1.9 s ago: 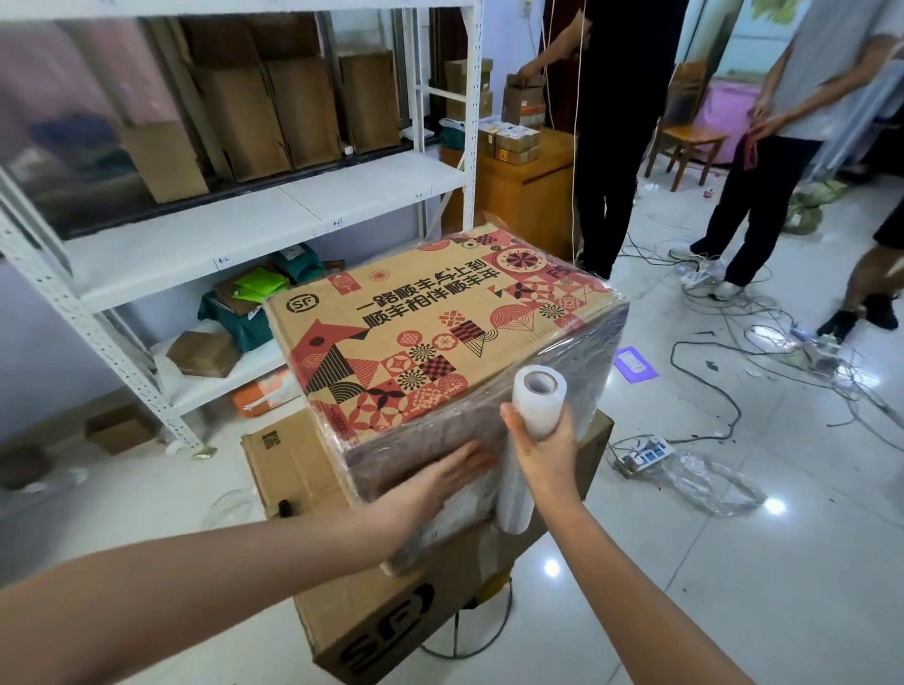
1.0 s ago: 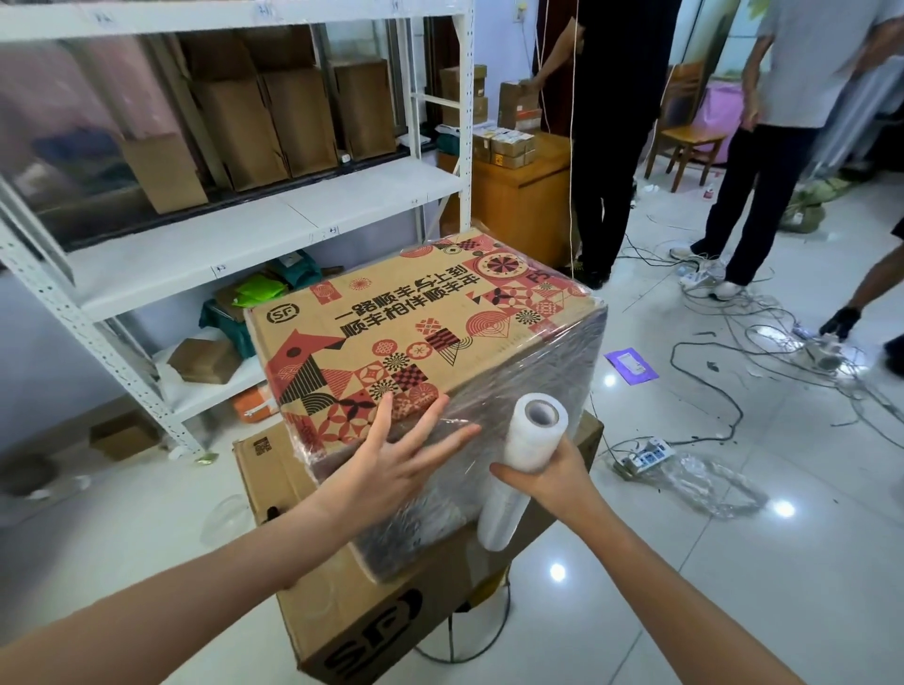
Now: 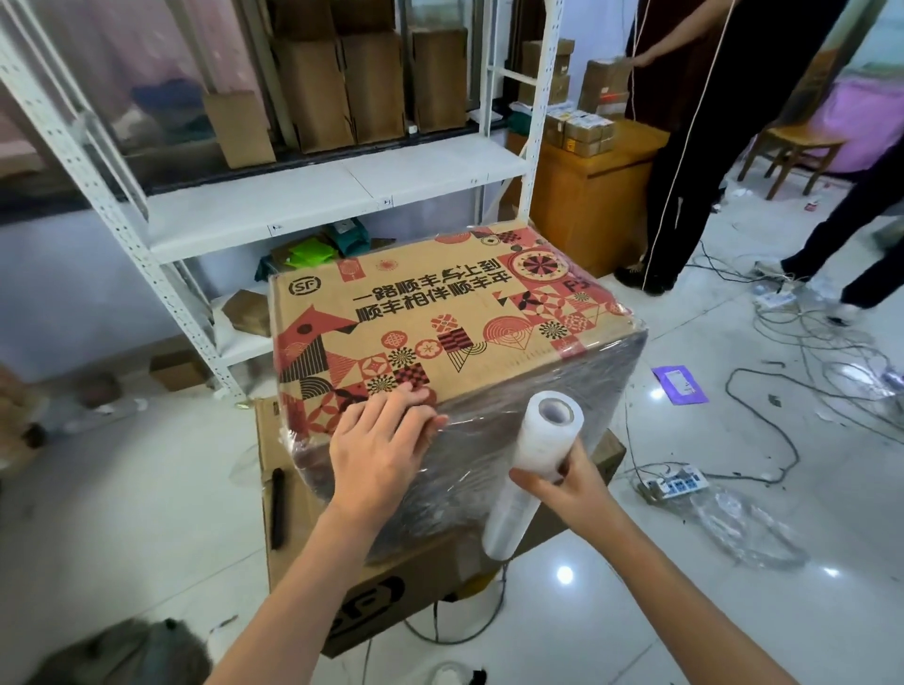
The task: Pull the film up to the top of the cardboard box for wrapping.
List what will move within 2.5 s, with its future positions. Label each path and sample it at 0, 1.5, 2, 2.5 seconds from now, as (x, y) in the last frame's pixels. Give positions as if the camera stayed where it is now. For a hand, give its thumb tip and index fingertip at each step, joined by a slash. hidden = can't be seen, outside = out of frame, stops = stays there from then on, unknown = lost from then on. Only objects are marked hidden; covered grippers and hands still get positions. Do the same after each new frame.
roll of clear stretch film: (531, 473) (570, 435) (565, 437) (583, 448)
right hand: (506, 475)/(531, 419) (549, 429)/(595, 394) (532, 419)/(579, 377) (547, 437)/(597, 381)

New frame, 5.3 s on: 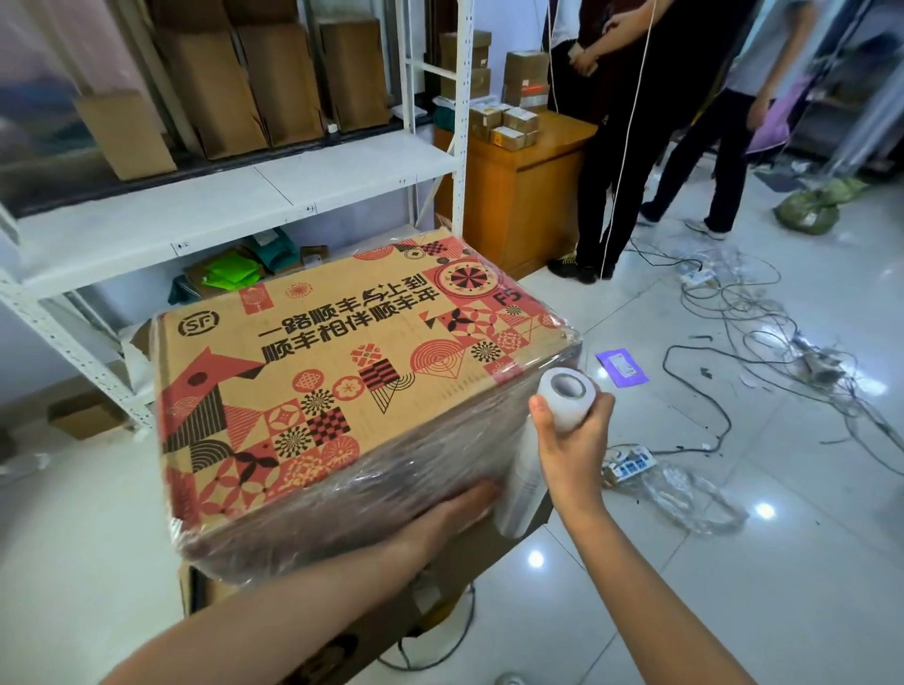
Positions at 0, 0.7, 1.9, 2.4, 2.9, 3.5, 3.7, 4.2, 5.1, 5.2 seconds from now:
roll of clear stretch film: (544, 449) (542, 454) (537, 453) (542, 458) (549, 469) (591, 432) (583, 432) (583, 439) (594, 408) (598, 408)
left hand: (475, 514)/(530, 507) (432, 509)/(485, 475) (463, 456)/(501, 408) (493, 395)/(455, 353) (496, 390)/(464, 360) (496, 394)/(465, 367) (512, 389)/(475, 380) (520, 380)/(496, 349) (526, 379)/(498, 352) (528, 381)/(500, 354)
right hand: (530, 396)/(570, 380) (523, 424)/(565, 376) (518, 444)/(548, 381) (521, 454)/(545, 393) (523, 480)/(540, 412) (551, 432)/(606, 374) (535, 425)/(597, 376) (564, 449)/(587, 384) (582, 415)/(589, 353) (583, 419)/(594, 349)

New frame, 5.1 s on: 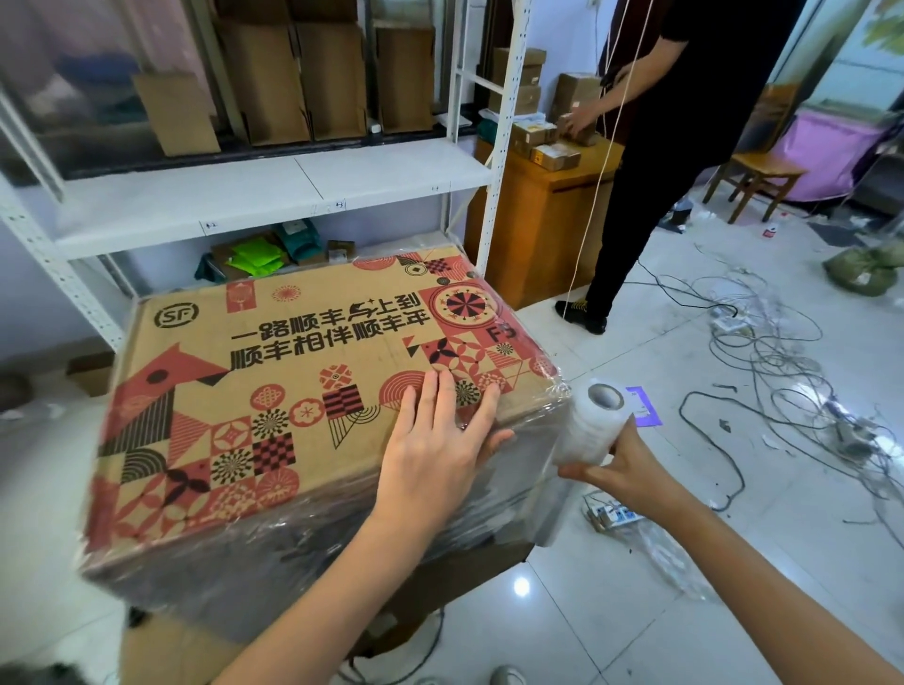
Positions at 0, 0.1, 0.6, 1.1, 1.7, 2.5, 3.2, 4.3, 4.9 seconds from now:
roll of clear stretch film: (575, 459) (579, 460) (567, 429) (565, 419) (561, 422) (562, 424) (559, 426) (538, 405) (538, 410)
left hand: (499, 420)/(477, 384) (500, 423)/(478, 387) (491, 413)/(472, 384) (518, 426)/(497, 380) (461, 534)/(540, 515) (544, 419)/(548, 351) (568, 377)/(516, 370) (550, 378)/(512, 368) (577, 380)/(514, 379)
right hand: (558, 467)/(582, 397) (558, 471)/(587, 394) (540, 447)/(556, 370) (561, 440)/(548, 381) (558, 439)/(545, 383) (562, 438)/(549, 374) (567, 454)/(543, 416) (553, 430)/(515, 390) (552, 433)/(511, 399)

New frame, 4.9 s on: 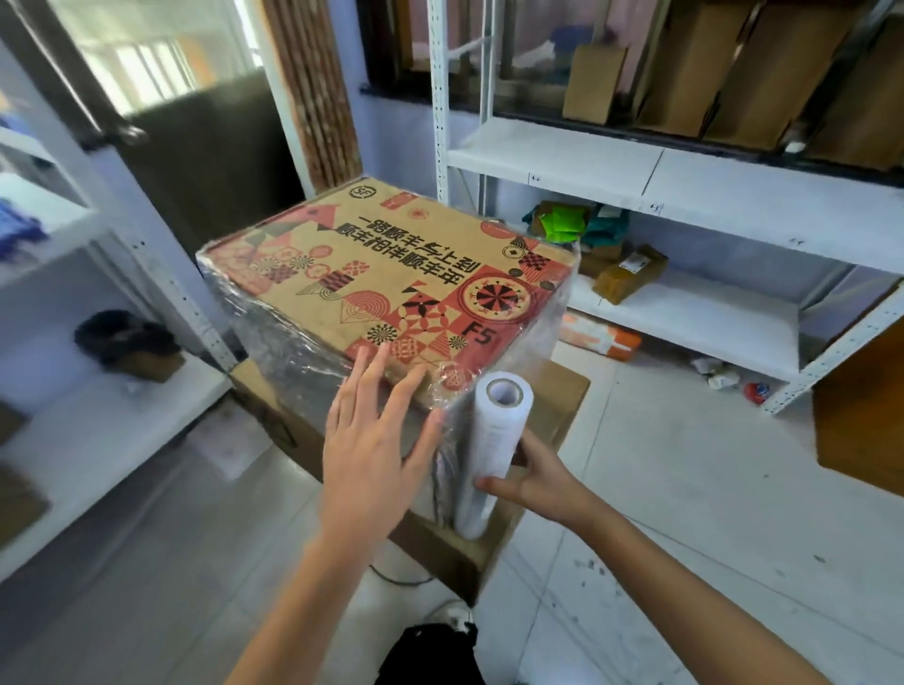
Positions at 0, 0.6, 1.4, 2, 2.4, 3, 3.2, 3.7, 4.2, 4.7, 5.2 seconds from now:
roll of clear stretch film: (490, 452) (494, 462) (503, 449) (526, 428) (523, 416) (543, 418) (545, 410) (529, 418) (538, 413) (539, 416) (557, 393)
left hand: (439, 408)/(420, 366) (454, 424)/(419, 379) (446, 422)/(417, 379) (451, 417)/(425, 373) (447, 416)/(422, 373) (457, 415)/(431, 371) (457, 419)/(434, 374) (451, 422)/(426, 379) (453, 425)/(430, 381) stops
right hand: (473, 478)/(481, 420) (475, 498)/(477, 435) (483, 491)/(480, 434) (505, 467)/(502, 416) (506, 456)/(504, 401) (527, 446)/(529, 397) (527, 440)/(530, 399) (525, 450)/(514, 395) (526, 447)/(523, 407) (535, 455)/(521, 408) (547, 427)/(535, 382)

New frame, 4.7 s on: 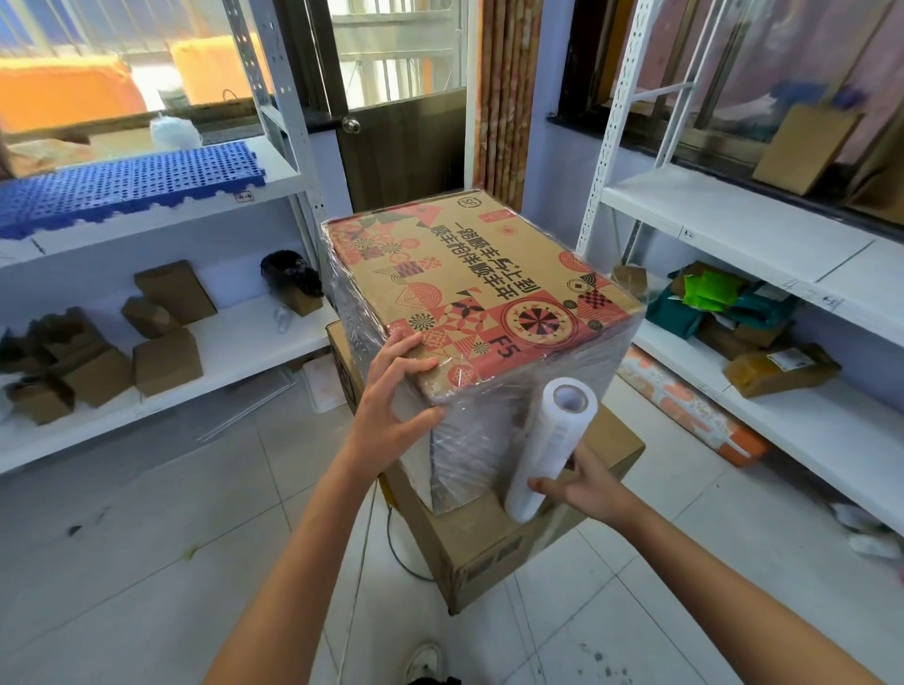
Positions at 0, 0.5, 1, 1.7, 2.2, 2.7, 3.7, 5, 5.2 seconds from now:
roll of clear stretch film: (548, 448) (573, 433) (573, 413) (574, 416) (572, 417) (573, 414) (564, 419) (593, 417) (607, 412)
left hand: (447, 403)/(438, 361) (445, 404)/(437, 359) (443, 394)/(426, 354) (452, 509)/(500, 484) (458, 503)/(517, 497) (462, 504)/(521, 508) (500, 447)/(541, 400) (498, 413)/(535, 368) (498, 421)/(537, 373)
right hand: (526, 480)/(536, 434) (548, 459)/(558, 416) (543, 436)/(562, 401) (542, 439)/(561, 408) (544, 435)/(561, 400) (544, 436)/(565, 398) (543, 444)/(557, 398) (577, 444)/(584, 396) (585, 438)/(596, 386)

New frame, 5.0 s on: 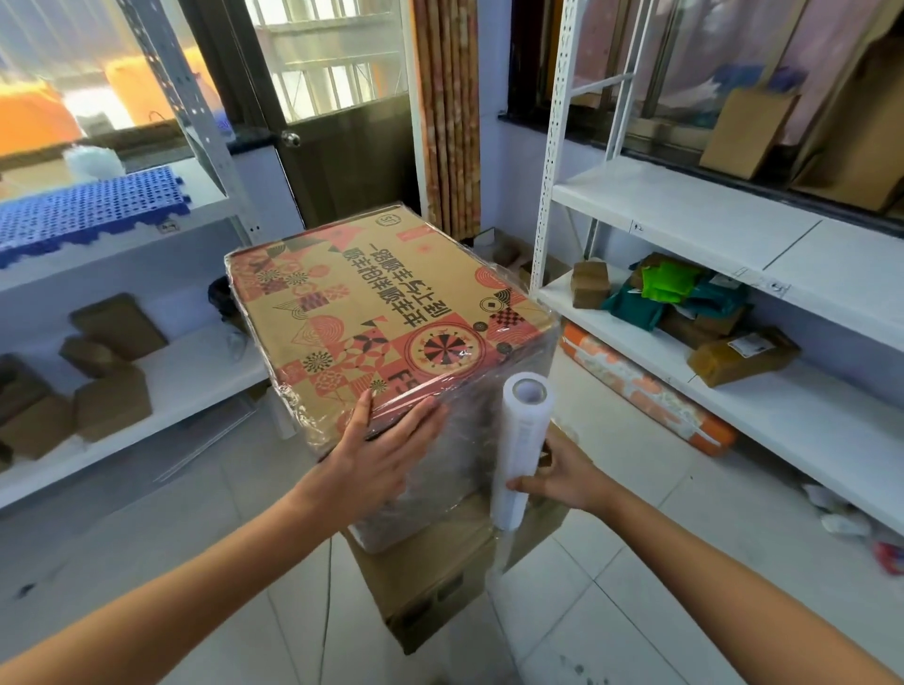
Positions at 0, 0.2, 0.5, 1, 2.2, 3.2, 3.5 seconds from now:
roll of clear stretch film: (518, 449) (534, 441) (533, 436) (543, 428) (545, 429) (572, 385) (576, 379)
left hand: (406, 461)/(437, 411) (408, 469)/(440, 416) (408, 469)/(442, 418) (432, 449)/(442, 390) (424, 441)/(427, 386) (434, 434)/(446, 385) (446, 436)/(455, 389)
right hand: (501, 480)/(509, 427) (510, 474)/(524, 412) (507, 469)/(521, 421) (529, 461)/(533, 425) (547, 464)/(528, 428) (542, 412)/(556, 385) (557, 418)/(549, 400)

